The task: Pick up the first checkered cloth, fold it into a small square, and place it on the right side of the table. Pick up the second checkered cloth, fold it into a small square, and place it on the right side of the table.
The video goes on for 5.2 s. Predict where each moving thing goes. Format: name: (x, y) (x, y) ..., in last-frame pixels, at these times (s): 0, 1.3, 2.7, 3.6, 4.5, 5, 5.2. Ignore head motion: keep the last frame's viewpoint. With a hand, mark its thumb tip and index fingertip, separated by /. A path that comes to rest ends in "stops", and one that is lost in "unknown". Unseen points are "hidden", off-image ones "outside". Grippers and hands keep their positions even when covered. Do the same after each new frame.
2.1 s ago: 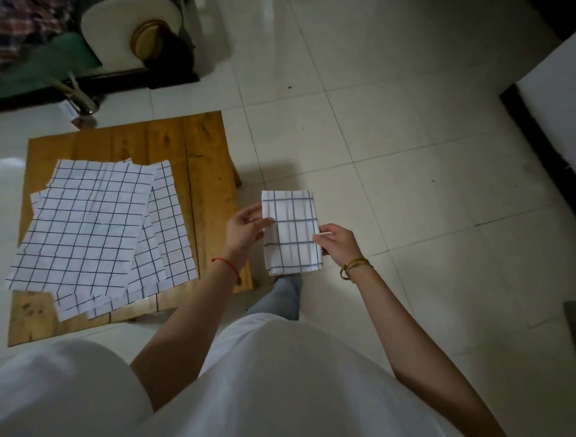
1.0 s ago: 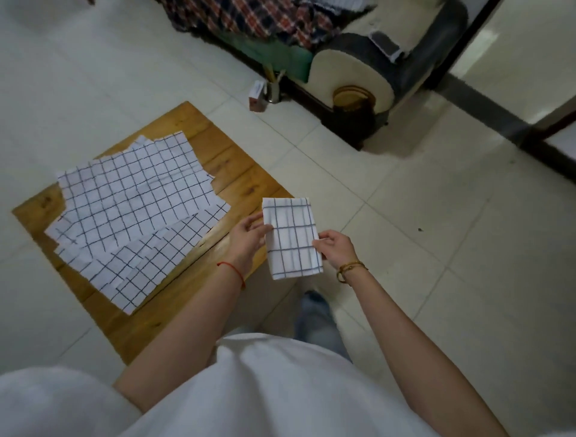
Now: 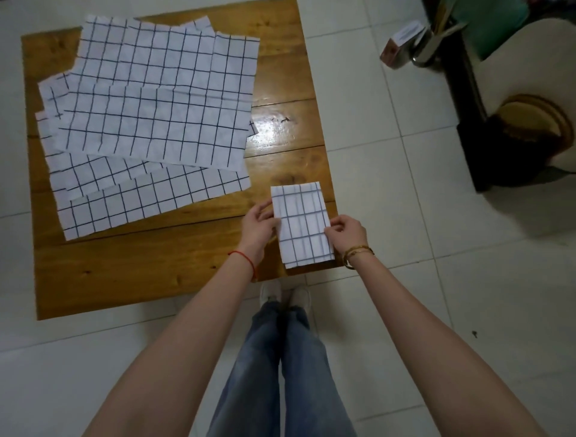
left hand: (279, 222)/(272, 202) (251, 232)/(249, 212) outside outside outside outside outside
right hand: (329, 228)/(327, 224) (330, 229)/(334, 222) outside outside outside outside outside

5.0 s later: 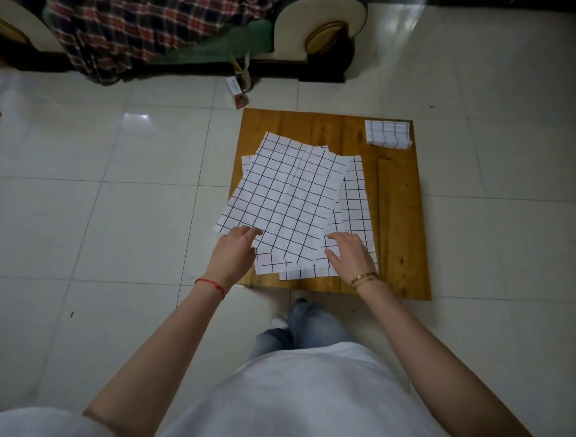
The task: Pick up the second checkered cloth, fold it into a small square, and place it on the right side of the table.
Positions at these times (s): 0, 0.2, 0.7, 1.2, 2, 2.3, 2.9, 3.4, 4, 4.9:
white checkered cloth: (285, 194) (285, 194) (285, 194) (283, 195) (286, 189) (288, 186) (292, 178) (304, 155) (314, 166) (311, 201)
left hand: (249, 246)/(258, 228) (247, 237)/(256, 220) (237, 239)/(244, 227) (231, 243)/(238, 229) (231, 234)/(233, 229) (231, 210)/(231, 208) (227, 148)/(231, 146) (239, 102)/(244, 101) (252, 99)/(256, 104) (276, 125)/(274, 125)
right hand: (328, 247)/(329, 233) (322, 239)/(323, 227) (306, 248)/(308, 239) (295, 261)/(299, 248) (302, 227)/(300, 225) (306, 212)/(308, 205) (332, 164)/(332, 168) (372, 119)/(383, 131) (393, 113)/(398, 122) (369, 134)/(368, 138)

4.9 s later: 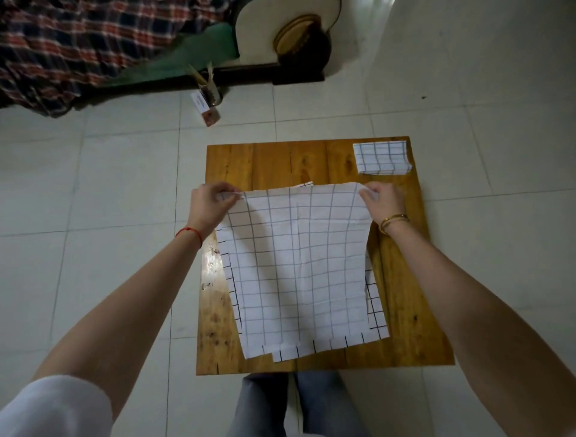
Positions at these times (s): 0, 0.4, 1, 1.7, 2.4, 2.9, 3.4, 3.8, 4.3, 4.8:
white checkered cloth: (299, 266) (302, 247) (303, 253) (299, 286) (300, 278) (300, 274) (295, 264) stops
left hand: (239, 194)/(238, 193) (247, 199)/(247, 198) (251, 269)/(256, 268) (262, 321)/(264, 316) (242, 250)/(239, 265) (242, 246)/(242, 255) (238, 242)/(235, 253) (241, 255)/(234, 250) stops
right hand: (362, 189)/(360, 190) (364, 194)/(361, 196) (369, 264)/(362, 252) (349, 312)/(353, 294) (353, 234)/(359, 238) (347, 233)/(352, 235) (353, 230)/(354, 230) (352, 241)/(356, 241) (320, 243)/(318, 231) (302, 247)/(296, 229)

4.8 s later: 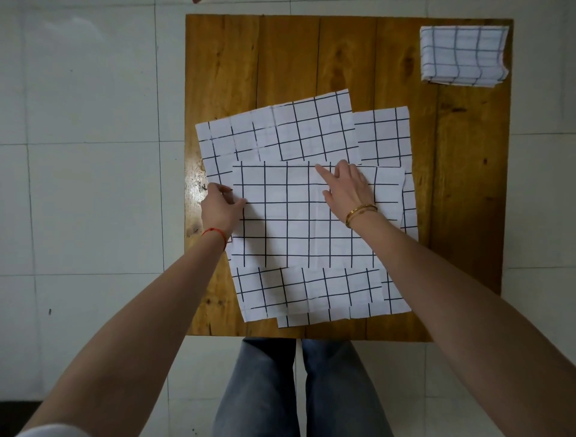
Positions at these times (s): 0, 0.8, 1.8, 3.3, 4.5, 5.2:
white checkered cloth: (315, 215) (311, 218) (348, 223) (340, 218) (340, 229) (338, 245)
left hand: (243, 198)/(229, 190) (254, 202)/(243, 180) (342, 205)/(342, 187) (297, 200)/(310, 179) (287, 228)/(301, 216) (296, 237)/(297, 228)
right hand: (327, 189)/(321, 162) (313, 208)/(322, 165) (386, 182)/(385, 200) (387, 183)/(386, 167) (378, 199)/(370, 195) (371, 279)/(366, 272)

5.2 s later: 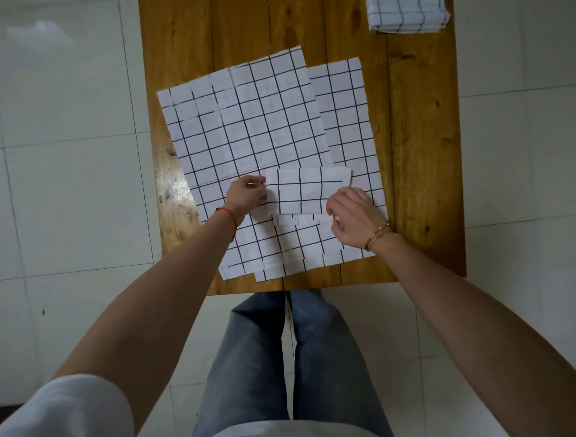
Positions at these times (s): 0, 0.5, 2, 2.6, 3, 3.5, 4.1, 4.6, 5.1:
white checkered cloth: (304, 193) (299, 192) (307, 194) (305, 193) (304, 193) (294, 184) (274, 173) (276, 193) (313, 215)
left hand: (264, 190)/(265, 182) (262, 192)/(269, 168) (265, 221)/(274, 203) (270, 199)/(261, 198) (271, 199)/(264, 202) (257, 174)/(250, 171) (253, 158)/(240, 144) (264, 175)/(261, 158) (293, 213)/(292, 204)
right hand: (337, 220)/(333, 215) (305, 187)/(293, 165) (326, 228)/(316, 212) (335, 170)/(336, 163) (322, 168)/(322, 164) (315, 173)/(316, 169) (298, 171)/(299, 167) (307, 180)/(303, 176) (351, 209)/(349, 204)

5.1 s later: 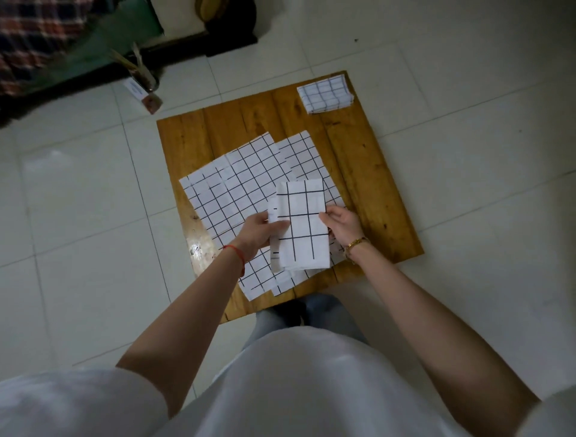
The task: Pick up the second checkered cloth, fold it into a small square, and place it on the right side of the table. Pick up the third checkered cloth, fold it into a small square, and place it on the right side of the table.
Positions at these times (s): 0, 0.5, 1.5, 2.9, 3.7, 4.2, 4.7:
white checkered cloth: (300, 224) (360, 241) outside (491, 44) (370, 84) (337, 109) (334, 116)
left hand: (287, 225)/(286, 221) (350, 237)/(350, 229) outside (496, 51)/(472, 51) (380, 92)/(362, 103) (344, 114)/(335, 122) (344, 119)/(335, 129)
right hand: (320, 215)/(319, 214) (385, 239)/(381, 242) outside (500, 28)/(498, 28) (364, 66)/(361, 67) (332, 94)/(331, 95) (328, 99)/(327, 102)

